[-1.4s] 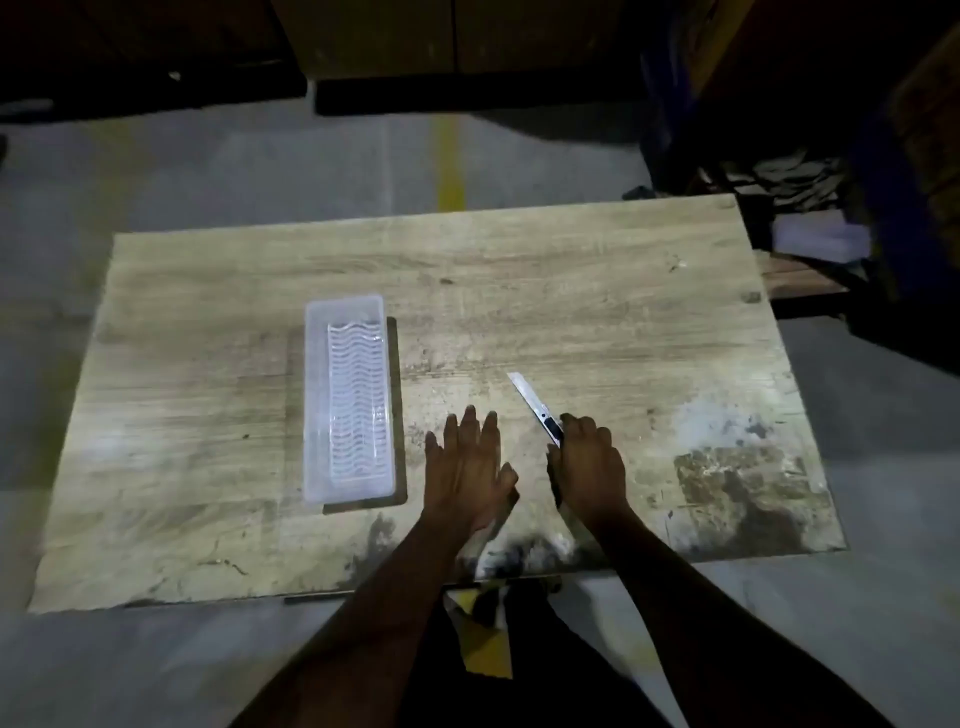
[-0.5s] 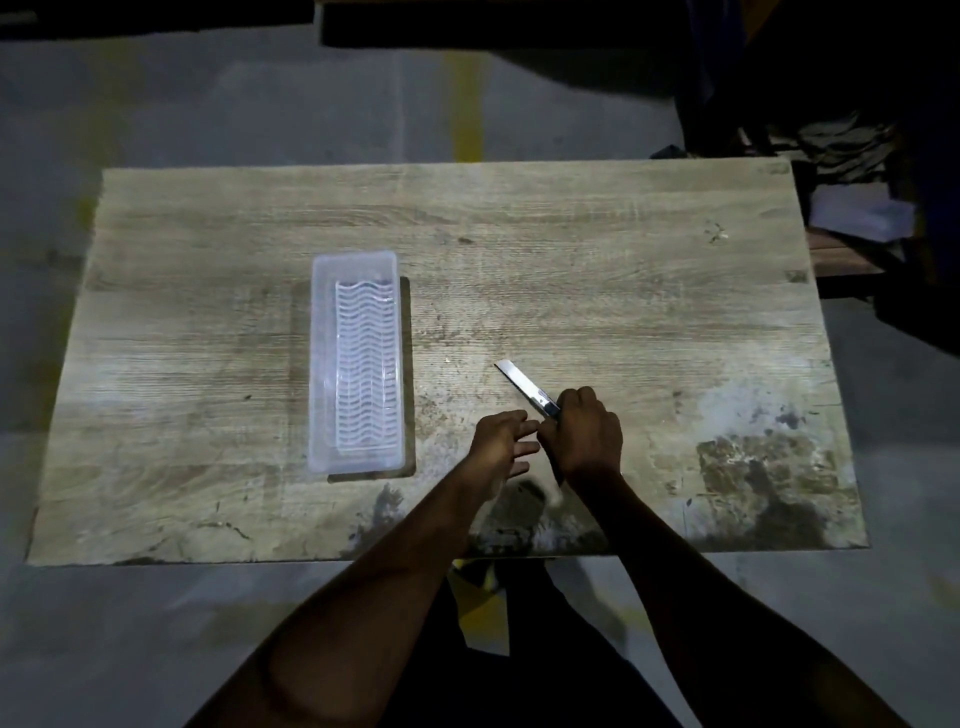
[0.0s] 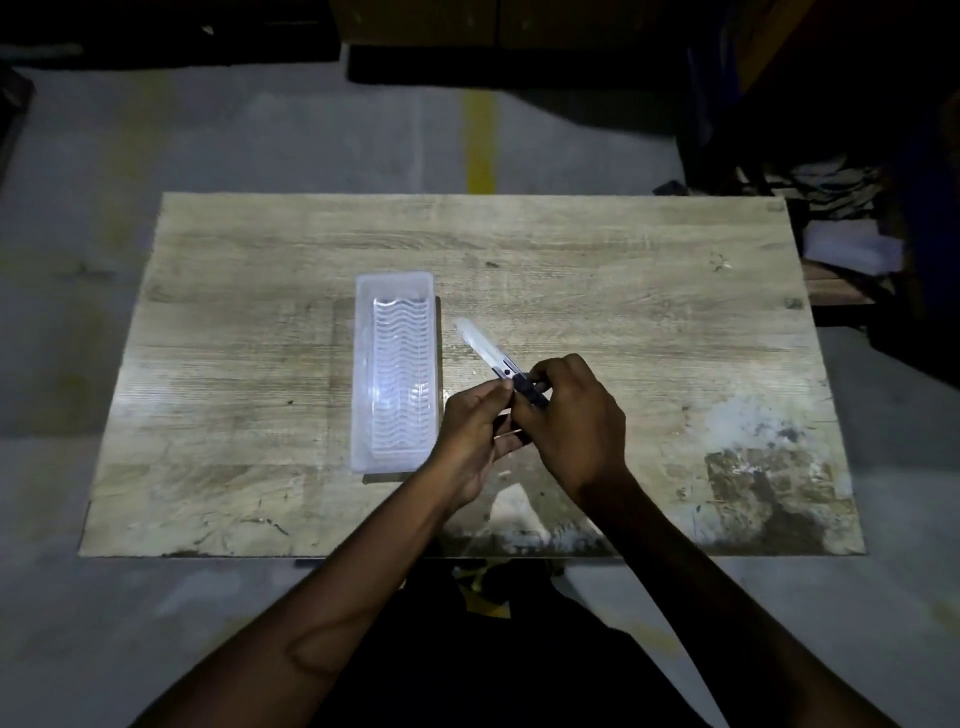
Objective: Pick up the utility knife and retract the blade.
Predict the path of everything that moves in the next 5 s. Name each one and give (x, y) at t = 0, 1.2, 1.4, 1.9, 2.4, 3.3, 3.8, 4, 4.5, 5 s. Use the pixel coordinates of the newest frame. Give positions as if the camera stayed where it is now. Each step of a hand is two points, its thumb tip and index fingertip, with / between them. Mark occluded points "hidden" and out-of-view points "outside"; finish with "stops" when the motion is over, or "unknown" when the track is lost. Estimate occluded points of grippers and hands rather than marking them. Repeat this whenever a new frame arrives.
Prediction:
silver and black utility knife: (513, 375) (515, 375) (519, 393) (514, 416) (528, 399) (542, 346) (535, 361) (538, 375) (532, 385) (601, 404)
left hand: (514, 382)/(538, 384) (492, 354)/(514, 342) (496, 373)/(518, 370) (484, 392)/(506, 382) (500, 385)/(523, 377) (508, 345)/(520, 308) (513, 352)/(517, 309) (516, 346)/(513, 317) (513, 364)/(502, 328) (441, 449)/(423, 393)
right hand: (518, 387)/(535, 384) (503, 359)/(537, 394) (517, 393)/(533, 454) (526, 439)/(549, 522) (551, 434)/(582, 486) (571, 382)/(596, 399) (555, 400)/(573, 408) (551, 419)/(560, 434) (550, 426)/(548, 421) (610, 429)/(607, 421)

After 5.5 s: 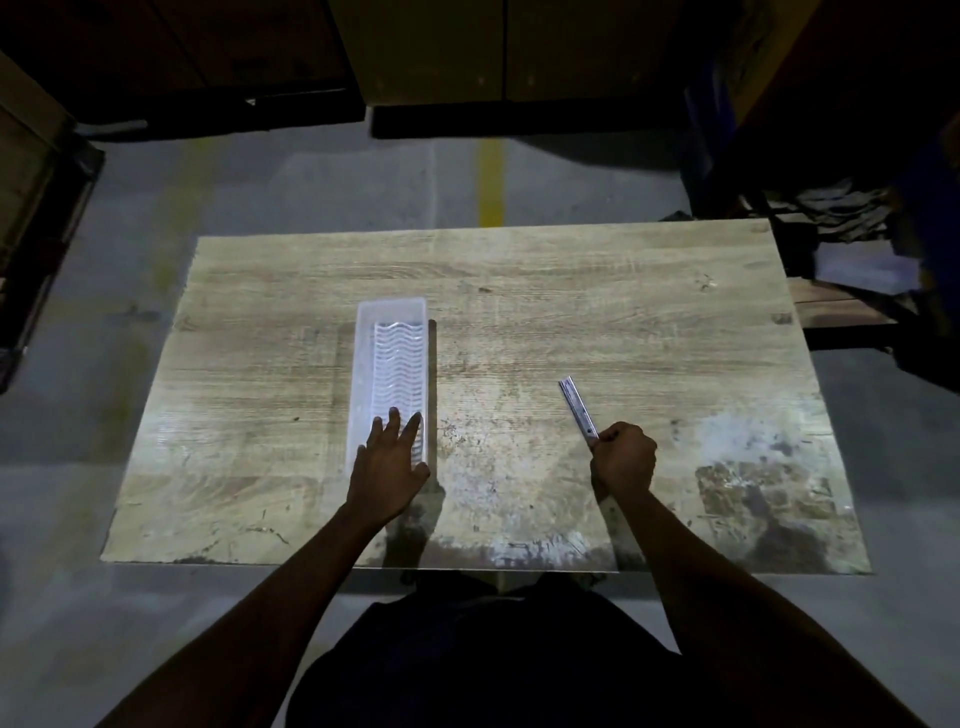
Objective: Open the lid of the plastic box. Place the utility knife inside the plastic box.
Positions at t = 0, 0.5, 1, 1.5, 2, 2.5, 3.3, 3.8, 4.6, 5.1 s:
silver and black utility knife: (585, 422) (585, 422) (586, 425) (586, 425) (586, 425) (586, 425) (586, 425) (586, 425) (583, 412) (571, 405)
clear plastic lid: (390, 384) (390, 384) (390, 384) (390, 384) (386, 387) (367, 391) (470, 396) (476, 410) stops
left hand: (425, 466)/(413, 412) (425, 464)/(414, 413) (390, 427)/(390, 401) (322, 433)/(336, 423) (327, 434)/(337, 442) (343, 462)/(354, 455) (368, 457)/(372, 453) (370, 470)/(374, 469) (371, 469)/(377, 454) (370, 466)/(376, 450)
right hand: (587, 440)/(596, 446) (592, 460)/(596, 457) (497, 384)/(507, 371) (343, 459)/(359, 449) (348, 476)/(353, 447) (332, 474)/(356, 441) (507, 451)/(500, 431) (526, 464)/(532, 451) (573, 410)/(581, 401) (556, 395)/(571, 400)

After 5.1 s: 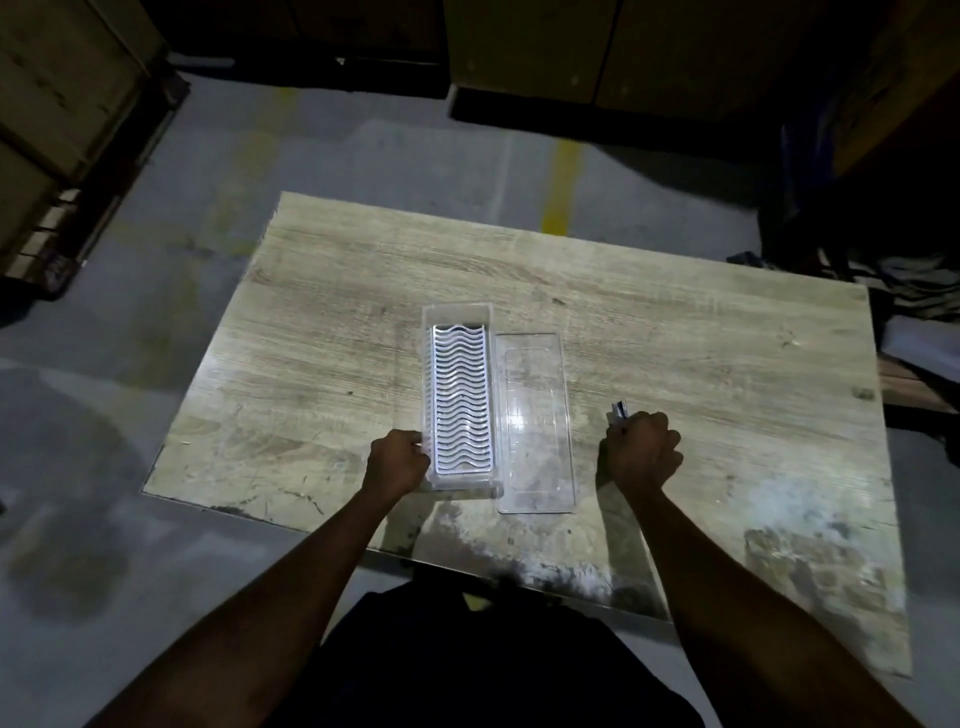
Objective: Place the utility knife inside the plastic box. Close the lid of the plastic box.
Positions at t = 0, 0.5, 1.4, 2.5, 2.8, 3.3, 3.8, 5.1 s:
silver and black utility knife: (629, 438) (510, 383) (467, 415) (473, 422) stops
clear plastic lid: (534, 422) (534, 422) (534, 422) (528, 417) (539, 420) (540, 421) (535, 365) (463, 394)
right hand: (617, 426)/(630, 434) (507, 363)/(508, 366) (460, 408)/(475, 407) (545, 413)/(542, 417) (583, 471)/(594, 479) (586, 504)/(596, 491) (576, 412)/(574, 398) (449, 498)/(451, 477)

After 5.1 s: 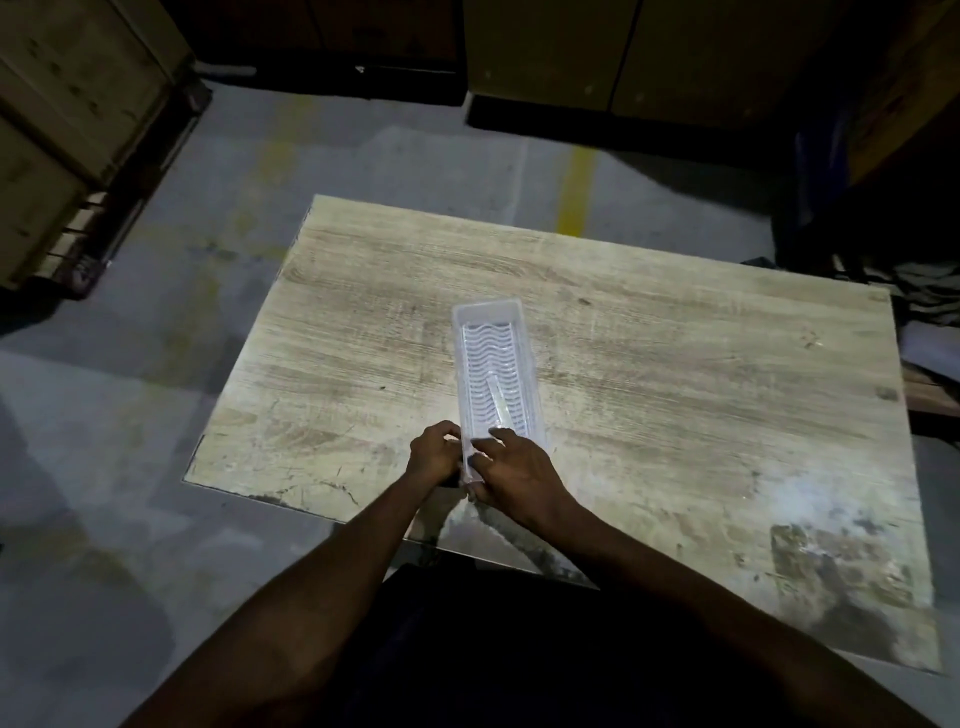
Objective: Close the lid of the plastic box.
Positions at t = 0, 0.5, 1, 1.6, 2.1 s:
plastic box with wavy insert: (498, 393) (497, 395) (497, 394) (462, 378) (435, 373)
clear plastic lid: (498, 389) (497, 389) (497, 388) (463, 373) (435, 369)
left hand: (460, 444)/(466, 443) (474, 482)/(469, 436) (476, 485)/(466, 426) (423, 460)/(422, 403) (417, 403)/(398, 343)
right hand: (485, 489)/(487, 469) (536, 452)/(538, 422) (545, 466)/(537, 412) (487, 453)/(502, 401) (492, 416)/(511, 371)

